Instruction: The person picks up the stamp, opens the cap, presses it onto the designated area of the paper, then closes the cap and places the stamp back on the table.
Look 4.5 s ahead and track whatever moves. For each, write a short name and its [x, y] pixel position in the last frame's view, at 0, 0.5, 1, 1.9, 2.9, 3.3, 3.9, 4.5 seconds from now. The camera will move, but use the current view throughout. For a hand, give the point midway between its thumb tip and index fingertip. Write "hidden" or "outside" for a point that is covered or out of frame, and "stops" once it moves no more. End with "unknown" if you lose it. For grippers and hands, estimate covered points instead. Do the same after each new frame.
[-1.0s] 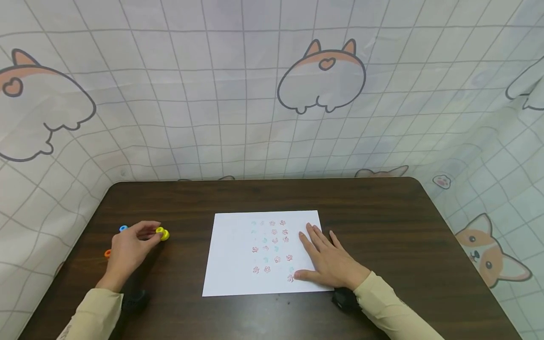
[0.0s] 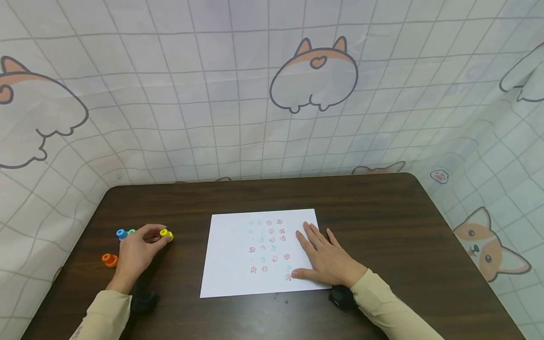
yellow stamp: [165, 233] [167, 233] [182, 227] [233, 220] [250, 234] [253, 238] [263, 246] [267, 250]
yellow stamp cap: [169, 237] [171, 237] [187, 229] [240, 223] [256, 239] [260, 242] [270, 249] [275, 252]
left hand: [172, 231] [173, 230] [186, 223] [236, 218] [252, 232] [255, 235] [264, 242] [269, 246]

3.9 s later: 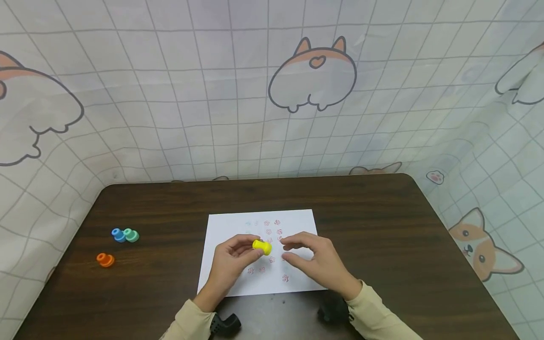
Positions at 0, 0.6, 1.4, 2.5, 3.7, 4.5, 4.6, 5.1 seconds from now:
yellow stamp: [260, 246] [265, 250] [268, 252] [272, 257] [270, 250] stops
yellow stamp cap: [268, 248] [272, 252] [276, 254] [282, 259] [280, 251] [287, 242] [290, 241] [296, 234]
left hand: [262, 242] [266, 245] [269, 249] [274, 253] [270, 246] stops
right hand: [281, 246] [277, 249] [276, 250] [280, 256] [277, 250] [286, 242] [288, 239] [295, 233]

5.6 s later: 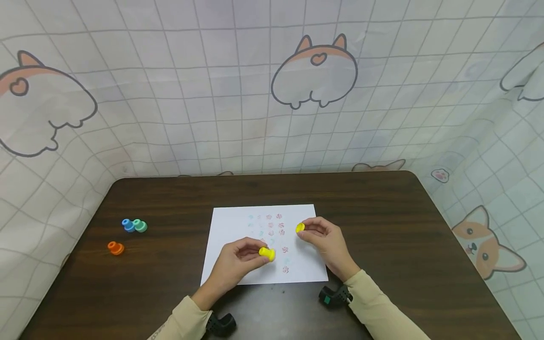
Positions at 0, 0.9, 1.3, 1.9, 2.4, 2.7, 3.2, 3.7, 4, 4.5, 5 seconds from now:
yellow stamp: [267, 253] [269, 263] [272, 266] stops
left hand: [268, 250] [271, 260] [274, 263] stops

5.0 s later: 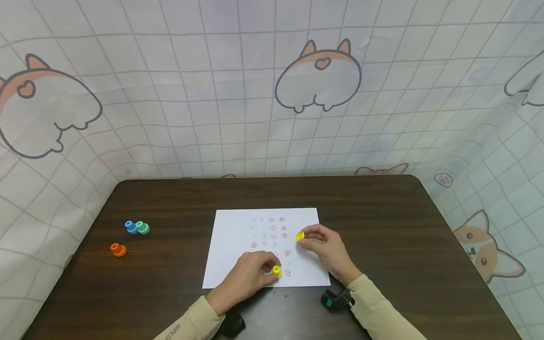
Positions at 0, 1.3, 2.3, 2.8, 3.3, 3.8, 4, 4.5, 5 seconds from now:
yellow stamp: [277, 271] [271, 243] [251, 227] [256, 233] [257, 234] [257, 236] [258, 235] [234, 233] [197, 238]
yellow stamp cap: [300, 236] [299, 234] [269, 228] [266, 236] [267, 236] [266, 236] [267, 236] [244, 235] [205, 239]
left hand: [278, 268] [272, 241] [253, 226] [257, 231] [259, 233] [259, 234] [260, 233] [238, 231] [202, 235]
right hand: [298, 235] [297, 231] [270, 229] [266, 237] [266, 238] [266, 239] [266, 237] [291, 222] [303, 227]

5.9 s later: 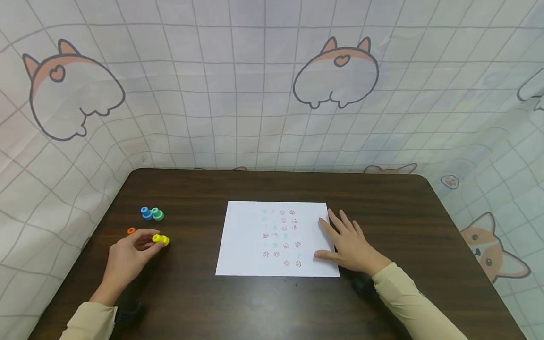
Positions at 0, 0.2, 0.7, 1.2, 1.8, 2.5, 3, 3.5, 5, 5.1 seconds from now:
yellow stamp: [158, 239] [156, 239] [150, 238] [148, 233] stops
yellow stamp cap: [165, 241] [162, 242] [157, 240] [154, 236] [147, 232] stops
mint green stamp: [157, 214] [157, 214] [157, 214] [157, 214] [157, 214] [157, 214] [157, 214] [157, 214] [167, 215] [169, 216]
left hand: [168, 236] [165, 237] [159, 235] [155, 232] [149, 229] [144, 222] [151, 210] [160, 205] [171, 209] [172, 209]

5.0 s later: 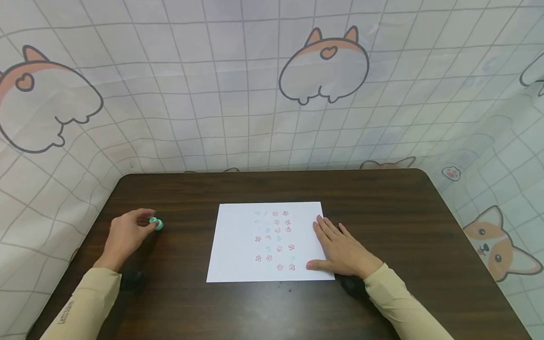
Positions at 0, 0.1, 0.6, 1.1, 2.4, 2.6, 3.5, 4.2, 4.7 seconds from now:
mint green stamp: [156, 223] [158, 224] [163, 225] [170, 226] [181, 223] [186, 222] [213, 223] [223, 229] [238, 238]
left hand: [160, 216] [161, 216] [168, 218] [174, 220] [186, 217] [189, 216] [215, 218] [225, 224] [238, 231]

